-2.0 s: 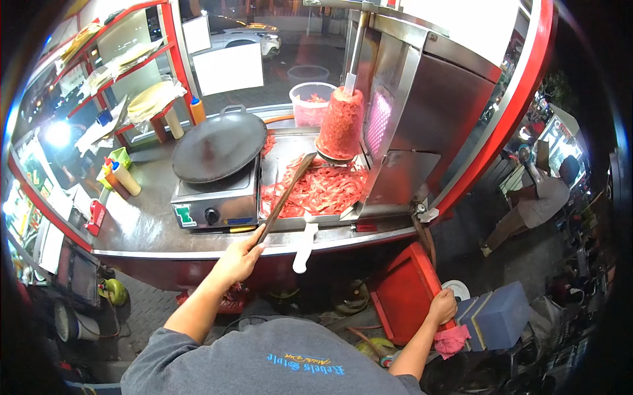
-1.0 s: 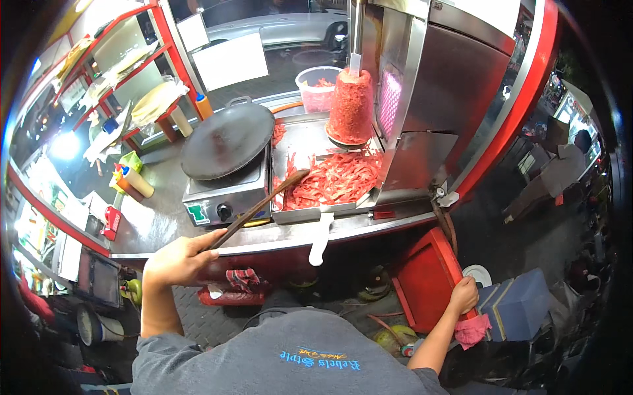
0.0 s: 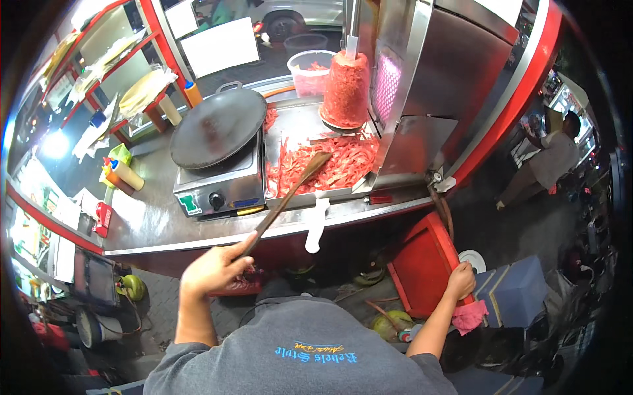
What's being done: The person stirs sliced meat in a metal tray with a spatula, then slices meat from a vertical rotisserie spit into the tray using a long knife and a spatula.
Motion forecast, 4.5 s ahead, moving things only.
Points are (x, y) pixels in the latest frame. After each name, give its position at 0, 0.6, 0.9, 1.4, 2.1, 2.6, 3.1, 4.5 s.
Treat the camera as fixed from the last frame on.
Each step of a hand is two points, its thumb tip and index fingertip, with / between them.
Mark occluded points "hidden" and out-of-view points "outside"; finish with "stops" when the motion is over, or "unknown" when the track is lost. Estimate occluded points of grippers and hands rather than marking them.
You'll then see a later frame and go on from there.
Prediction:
long wooden spatula: (283, 202) (330, 192) (280, 203) (269, 188) (292, 187) (291, 189) (286, 188) (312, 186)
left hand: (248, 260)/(252, 233) (300, 248)/(302, 222) (229, 261)/(240, 235) (223, 253)/(234, 228) (279, 253)/(274, 225) (278, 260)/(270, 224) (269, 258)/(264, 225) (224, 242)/(228, 244)

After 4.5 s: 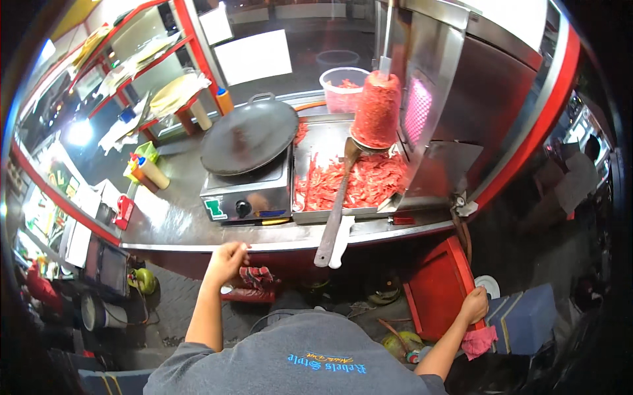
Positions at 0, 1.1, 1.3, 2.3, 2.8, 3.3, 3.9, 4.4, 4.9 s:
left hand: (246, 249)/(249, 251) (237, 238)/(235, 243) (238, 238)/(235, 243) (238, 238)/(235, 242) (237, 238)/(235, 243) (237, 238)/(235, 243) (238, 238)/(236, 243) (236, 238)/(234, 242) (294, 241)/(310, 250)

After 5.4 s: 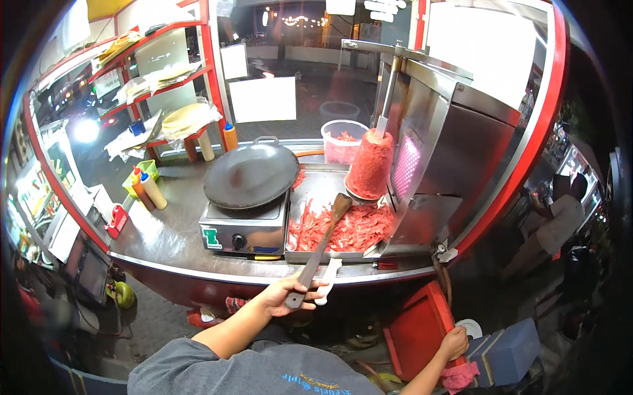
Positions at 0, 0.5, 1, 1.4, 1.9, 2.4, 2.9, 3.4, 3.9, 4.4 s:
long wooden spatula: (320, 250) (318, 228) (336, 211) (333, 215) (330, 212) (321, 221) (311, 241) (306, 255) (307, 254) (299, 250)
long knife with white handle: (334, 265) (334, 265) (334, 265) (334, 265) (334, 265) (334, 265) (334, 265) (334, 265) (336, 263) (348, 271)
left hand: (310, 291)/(321, 273) (307, 286)/(310, 270) (330, 251)/(332, 238) (321, 272)/(321, 249) (319, 268)/(318, 247) (309, 286)/(306, 261) (297, 301)/(296, 280) (291, 307)/(288, 286) (293, 308)/(289, 288) (276, 308)/(277, 288)
right hand: (464, 326)/(460, 332) (463, 326)/(459, 333) (462, 326)/(459, 332) (462, 326)/(459, 333) (463, 325)/(459, 331) (465, 329)/(463, 334) (369, 313)/(367, 312) (338, 277)/(325, 280) (338, 275)/(331, 273) (348, 309)/(341, 305)

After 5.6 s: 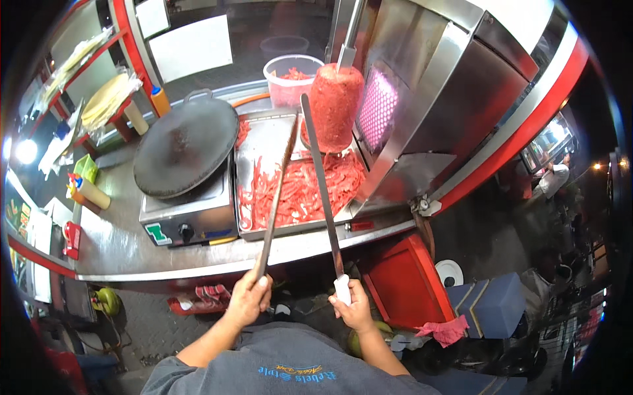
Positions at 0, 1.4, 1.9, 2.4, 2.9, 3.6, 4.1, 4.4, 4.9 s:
long wooden spatula: (278, 193) (259, 197) (284, 169) (287, 172) (294, 174) (298, 166) (302, 160) (300, 166) (295, 175)
long knife with white handle: (324, 196) (279, 157) (298, 129) (328, 128) (341, 161) (330, 145) (332, 164) (316, 149) (340, 119)
left hand: (266, 279)/(268, 258) (233, 273)/(236, 247) (276, 247)/(271, 225) (281, 251)/(274, 224) (291, 251)/(281, 223) (307, 229)/(291, 202) (313, 212)/(298, 190) (305, 195)/(309, 182) (289, 256)/(284, 229)
right hand: (329, 298)/(338, 287) (291, 264)/(303, 242) (314, 233)/(319, 204) (338, 231)/(341, 210) (347, 260)/(351, 241) (343, 235)/(346, 215) (352, 256)/(354, 237) (345, 234)/(345, 210) (344, 217)/(351, 196)

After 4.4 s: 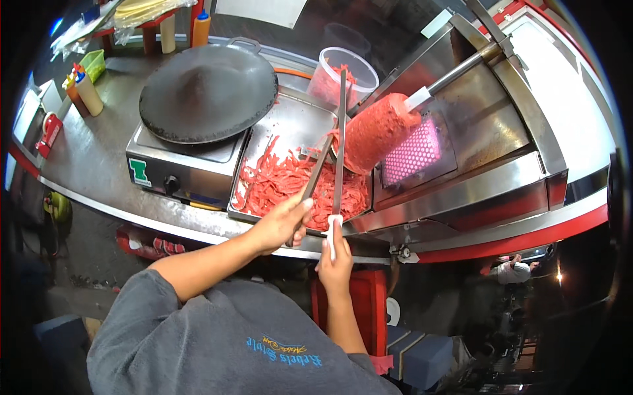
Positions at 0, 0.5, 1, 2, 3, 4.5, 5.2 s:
long wooden spatula: (316, 171) (306, 176) (312, 177) (321, 163) (305, 182) (312, 168) (302, 180)
long knife with white handle: (340, 163) (375, 148) (360, 171) (337, 204) (366, 152) (324, 191) (360, 150)
left hand: (311, 202)/(316, 189) (269, 253)/(273, 223) (283, 257)/(281, 221) (305, 219)/(304, 192) (272, 262)/(272, 228) (286, 214)/(294, 222) (267, 259)/(267, 227)
right hand: (325, 249)/(336, 228) (332, 234)/(348, 218) (321, 262)/(336, 246) (316, 286)/(327, 271) (327, 241)/(342, 224) (303, 282)/(314, 261) (329, 236)/(345, 222)

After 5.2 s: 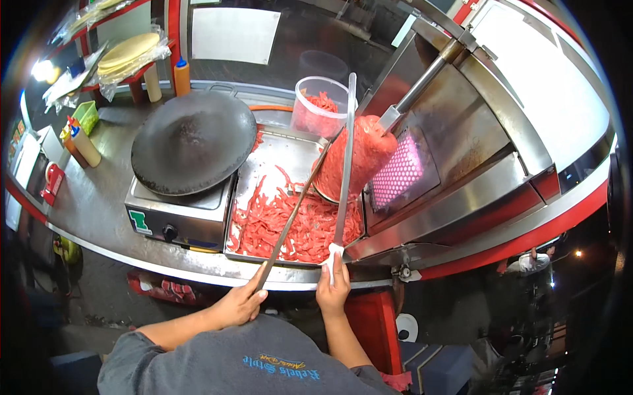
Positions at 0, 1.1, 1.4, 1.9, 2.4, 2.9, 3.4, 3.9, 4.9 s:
long wooden spatula: (293, 215) (304, 197) (297, 208) (289, 221) (297, 212) (301, 206) (300, 205) (292, 216) (300, 210)
long knife with white handle: (346, 178) (328, 233) (319, 202) (346, 191) (340, 216) (334, 236) (322, 231) (341, 202) (325, 199)
left hand: (267, 293)/(265, 263) (290, 249)/(300, 240) (280, 242)/(287, 253) (262, 298)/(262, 269) (273, 290)/(272, 259) (284, 277)/(279, 246) (281, 262)/(288, 246) (266, 298)/(263, 268) (290, 258)/(297, 242)
right hand: (327, 266)/(339, 250) (318, 317)/(327, 300) (312, 287)/(326, 260) (328, 280)/(339, 266) (316, 301)/(325, 289) (320, 313)/(328, 300) (317, 315)/(325, 298) (322, 293)/(331, 281) (319, 280)/(328, 261)

